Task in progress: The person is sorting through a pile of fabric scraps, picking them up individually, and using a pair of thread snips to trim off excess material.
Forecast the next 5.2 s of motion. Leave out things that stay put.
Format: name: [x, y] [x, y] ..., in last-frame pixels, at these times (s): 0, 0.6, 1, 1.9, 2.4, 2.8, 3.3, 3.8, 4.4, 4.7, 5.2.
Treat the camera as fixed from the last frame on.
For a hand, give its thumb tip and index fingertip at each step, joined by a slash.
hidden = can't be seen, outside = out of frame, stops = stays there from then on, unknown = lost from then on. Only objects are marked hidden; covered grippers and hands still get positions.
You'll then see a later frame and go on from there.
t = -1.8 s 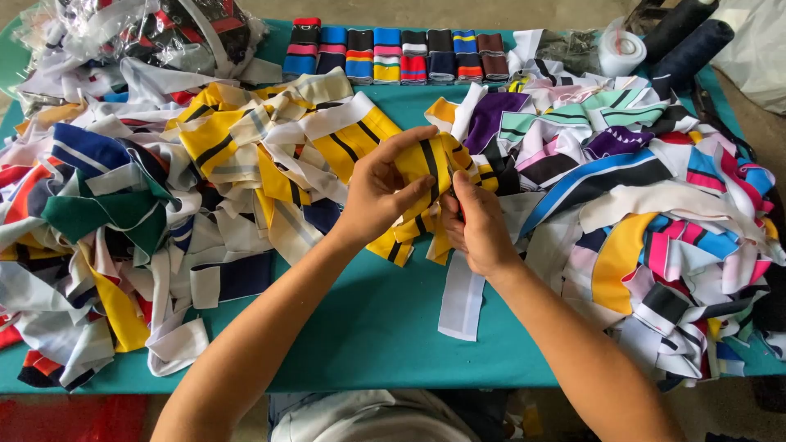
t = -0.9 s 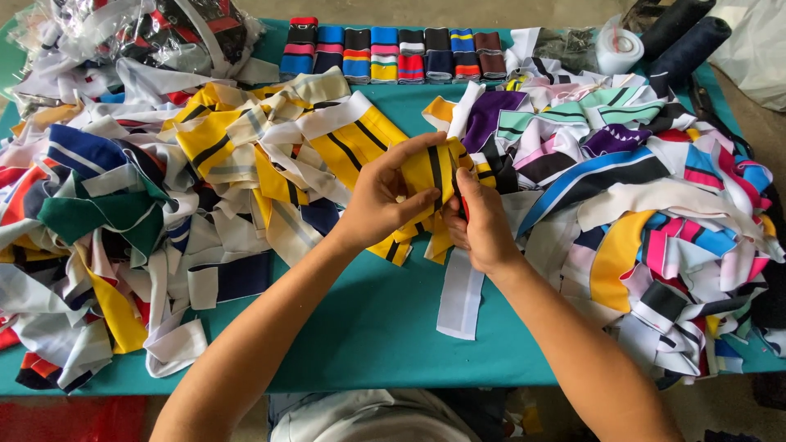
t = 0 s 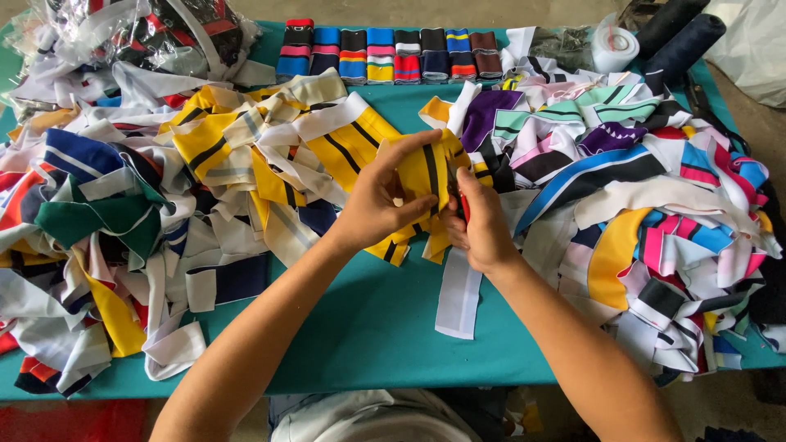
yellow fabric with black stripes: [427, 182] [429, 184] [430, 185] [419, 182] [424, 181] [423, 184] [412, 191] stops
red-handled thread snips: [462, 200] [460, 198] [459, 198] [465, 155] [462, 154] [459, 153] [451, 155] stops
left hand: [432, 197]/[430, 126] [442, 211]/[437, 131] [441, 212]/[435, 129] [401, 174]/[392, 116] [410, 172]/[412, 129] [412, 170]/[415, 136] [403, 166]/[413, 154] [402, 162]/[409, 143] [390, 156]/[395, 129] [395, 167]/[401, 132] [396, 160]/[401, 129]
right hand: [464, 169]/[450, 207] [463, 168]/[452, 209] [460, 167]/[453, 207] [435, 156]/[434, 149] [441, 154]/[434, 148] [440, 156]/[432, 150] [440, 155]/[428, 151] [432, 158]/[422, 150] stops

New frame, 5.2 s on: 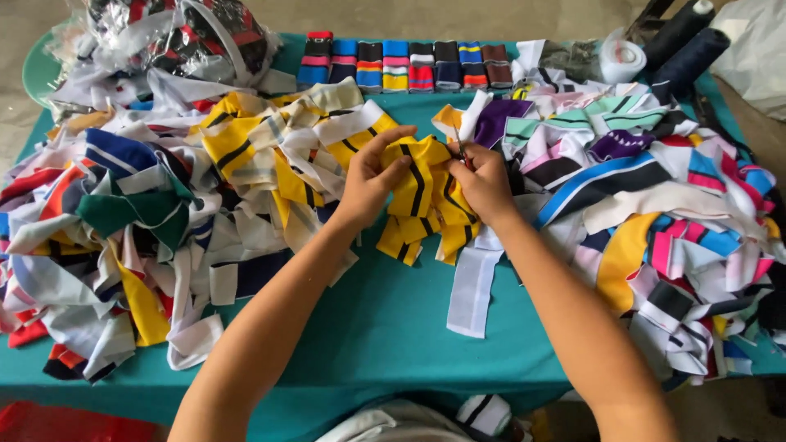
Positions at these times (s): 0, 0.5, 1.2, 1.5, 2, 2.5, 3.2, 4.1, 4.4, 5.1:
red-handled thread snips: [463, 155] [458, 159] [468, 151] [479, 144] [456, 160] [433, 176] [438, 184] [445, 191] hidden hidden
left hand: [412, 157]/[417, 127] [412, 158]/[418, 133] [416, 167]/[424, 135] [417, 166]/[428, 145] [416, 168]/[412, 126] [412, 167]/[401, 119] [418, 176]/[406, 114] [427, 186]/[417, 114] stops
right hand: [443, 162]/[434, 153] [443, 164]/[433, 155] [442, 162]/[440, 147] [449, 147]/[454, 145] [473, 138]/[456, 165] [433, 166]/[444, 213] [445, 161]/[440, 216] [451, 159]/[439, 203] [446, 152]/[443, 199] [448, 158]/[442, 195]

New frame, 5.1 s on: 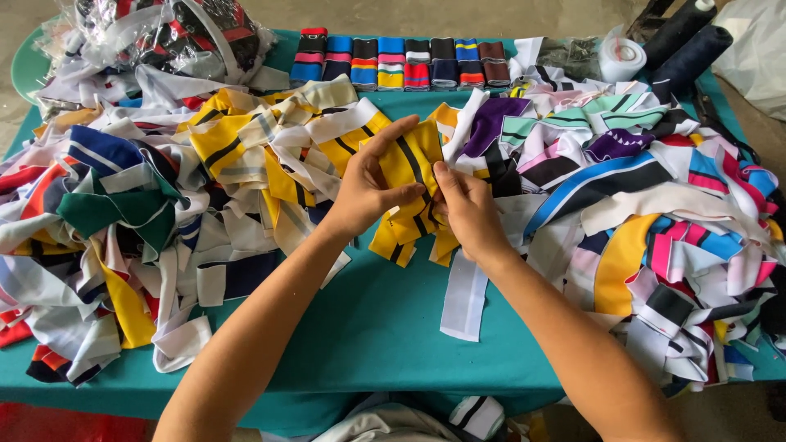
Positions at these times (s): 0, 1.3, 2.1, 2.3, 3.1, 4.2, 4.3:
left hand: [423, 188]/[411, 113] [425, 194]/[417, 115] [427, 201]/[422, 118] [429, 203]/[425, 120] [431, 211]/[430, 121] [422, 200]/[420, 120] [424, 189]/[430, 135]
right hand: [440, 158]/[434, 197] [441, 161]/[439, 201] [444, 163]/[440, 200] [444, 161]/[439, 198] [447, 160]/[441, 197] [450, 148]/[451, 153] [446, 155]/[450, 167]

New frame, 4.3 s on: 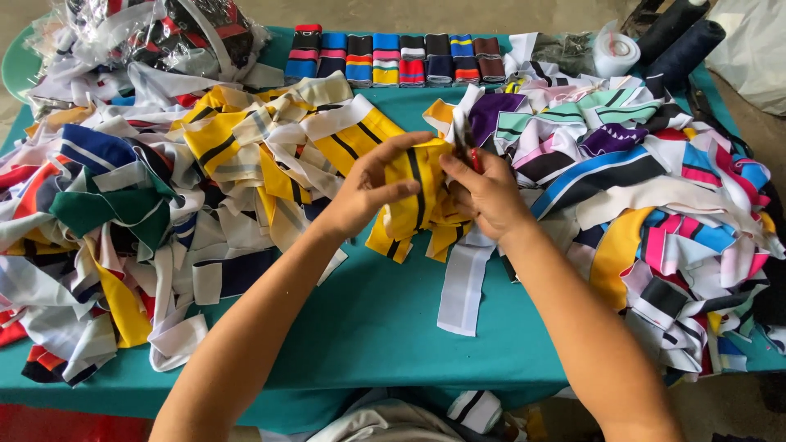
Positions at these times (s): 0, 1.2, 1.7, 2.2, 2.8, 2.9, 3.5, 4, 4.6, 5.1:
yellow fabric with black stripes: [416, 184] [415, 186] [418, 190] [415, 188] [408, 181] [409, 173] [408, 167] [398, 160] [405, 163] [402, 153]
red-handled thread snips: [469, 150] [481, 148] [471, 150] [457, 150] [450, 161] [476, 155] [445, 169] [427, 199] [422, 185] [420, 150]
left hand: [420, 184]/[425, 130] [393, 148]/[401, 165] [402, 164]/[397, 149] [405, 165]/[406, 134] [394, 180]/[403, 111] [391, 172]/[394, 102] [395, 166]/[382, 101] [396, 168]/[373, 88] [408, 174]/[376, 96] [403, 135]/[369, 67]
right hand: [441, 150]/[445, 163] [438, 158]/[461, 159] [441, 153]/[448, 157] [438, 161]/[441, 172] [430, 165]/[442, 181] [450, 154]/[451, 158] [458, 152]/[435, 197] [431, 167]/[423, 221] [428, 160]/[408, 197] [421, 120]/[417, 165]

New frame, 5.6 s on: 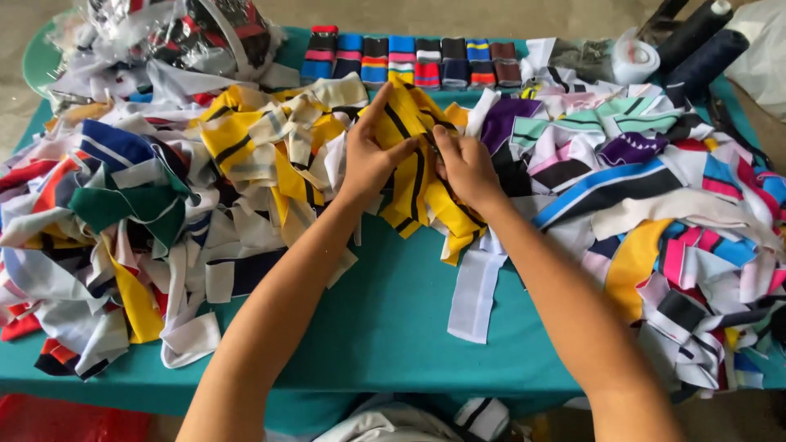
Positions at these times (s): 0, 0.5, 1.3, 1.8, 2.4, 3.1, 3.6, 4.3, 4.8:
left hand: [415, 140]/[381, 78] [416, 138]/[379, 84] [414, 131]/[384, 85] [418, 135]/[389, 85] [423, 139]/[394, 84] stops

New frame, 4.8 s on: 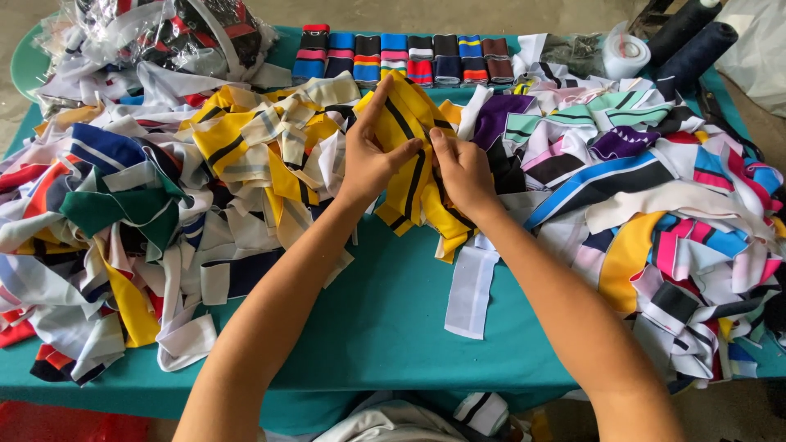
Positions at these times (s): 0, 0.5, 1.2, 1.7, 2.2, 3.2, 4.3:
left hand: [420, 136]/[389, 79] [420, 139]/[393, 79] [422, 144]/[399, 81] [424, 148]/[402, 81] [426, 148]/[402, 81] [432, 159]/[419, 89] [433, 162]/[421, 87]

